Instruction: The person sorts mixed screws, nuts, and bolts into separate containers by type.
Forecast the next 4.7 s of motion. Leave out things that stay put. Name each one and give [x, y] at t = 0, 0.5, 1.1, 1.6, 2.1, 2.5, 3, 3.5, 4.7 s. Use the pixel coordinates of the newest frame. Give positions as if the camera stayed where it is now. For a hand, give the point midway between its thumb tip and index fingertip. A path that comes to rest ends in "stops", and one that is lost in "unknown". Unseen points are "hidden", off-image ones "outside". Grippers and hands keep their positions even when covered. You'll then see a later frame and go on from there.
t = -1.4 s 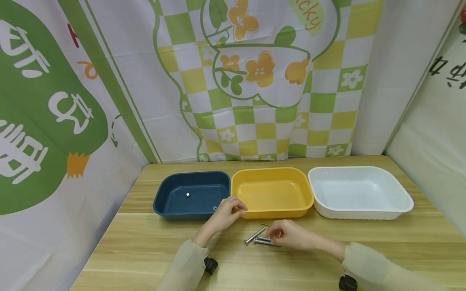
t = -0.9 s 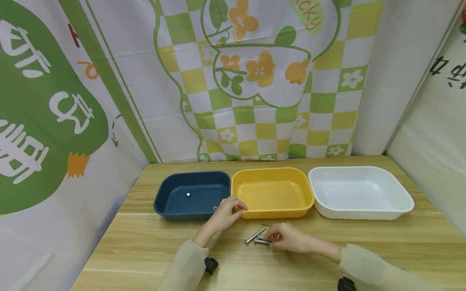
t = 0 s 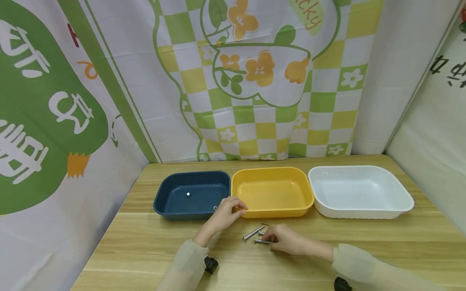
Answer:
large silver bolt: [266, 242] [265, 244] [265, 244] [266, 242] [266, 237] [267, 232] [270, 223] [271, 213] [277, 197]
right hand: [268, 243] [268, 243] [267, 242] [267, 239] [268, 235] [270, 230] [271, 222] [274, 213] [280, 196]

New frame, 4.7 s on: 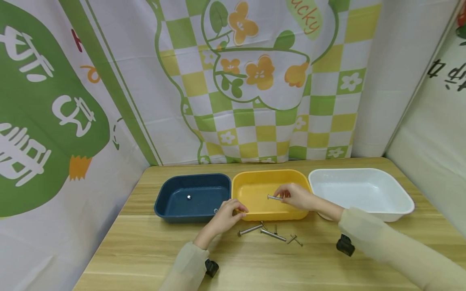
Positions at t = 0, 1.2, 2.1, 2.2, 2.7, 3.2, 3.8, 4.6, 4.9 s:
large silver bolt: [277, 199] [279, 193] [286, 191] stops
right hand: [280, 198] [284, 193] [284, 192] [284, 191] [281, 192] [282, 192] [280, 200] [278, 215] [278, 221]

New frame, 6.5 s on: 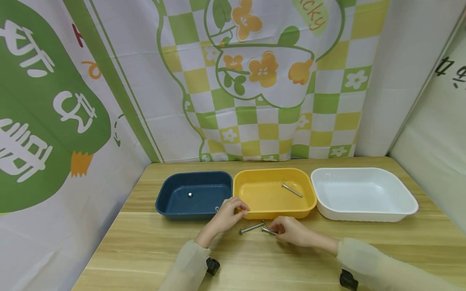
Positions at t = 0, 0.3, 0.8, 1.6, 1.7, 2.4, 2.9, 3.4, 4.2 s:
large silver bolt: [272, 233] [272, 234] [271, 238] [270, 239] [270, 239] [273, 232] [274, 226] [275, 219] [278, 209]
right hand: [274, 233] [274, 234] [275, 236] [274, 236] [275, 236] [277, 230] [280, 224] [279, 217] [282, 208]

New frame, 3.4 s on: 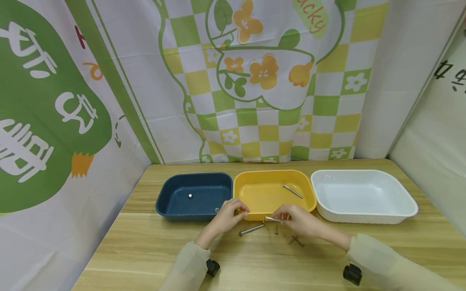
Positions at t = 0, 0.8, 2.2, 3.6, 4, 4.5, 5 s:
large silver bolt: [275, 220] [278, 211] [281, 198] [285, 197] [290, 193] stops
right hand: [280, 219] [282, 210] [285, 196] [288, 195] [288, 192] [286, 193] [284, 197]

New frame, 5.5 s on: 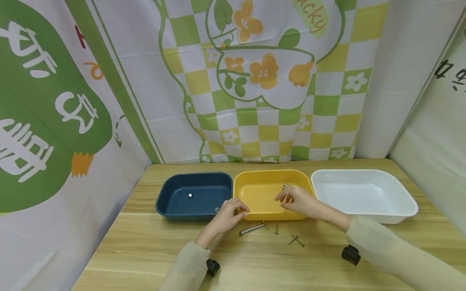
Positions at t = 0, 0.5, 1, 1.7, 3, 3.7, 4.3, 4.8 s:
large silver bolt: [252, 230] [252, 230] [252, 230] [252, 230] [252, 231] [256, 239] stops
right hand: [282, 202] [279, 216] [275, 225] [266, 229] [262, 230] [260, 237] stops

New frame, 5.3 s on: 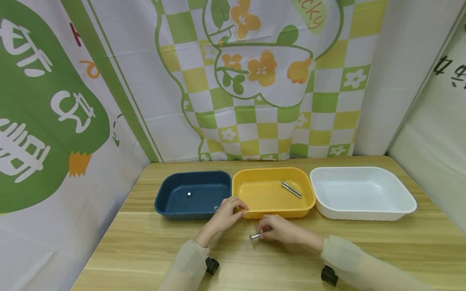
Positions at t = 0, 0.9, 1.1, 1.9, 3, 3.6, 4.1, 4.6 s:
large silver bolt: [258, 234] [262, 229] [264, 227] [270, 214] [279, 200] [281, 197] [284, 198] [286, 207]
right hand: [262, 235] [266, 228] [267, 226] [273, 215] [283, 201] [285, 198] stops

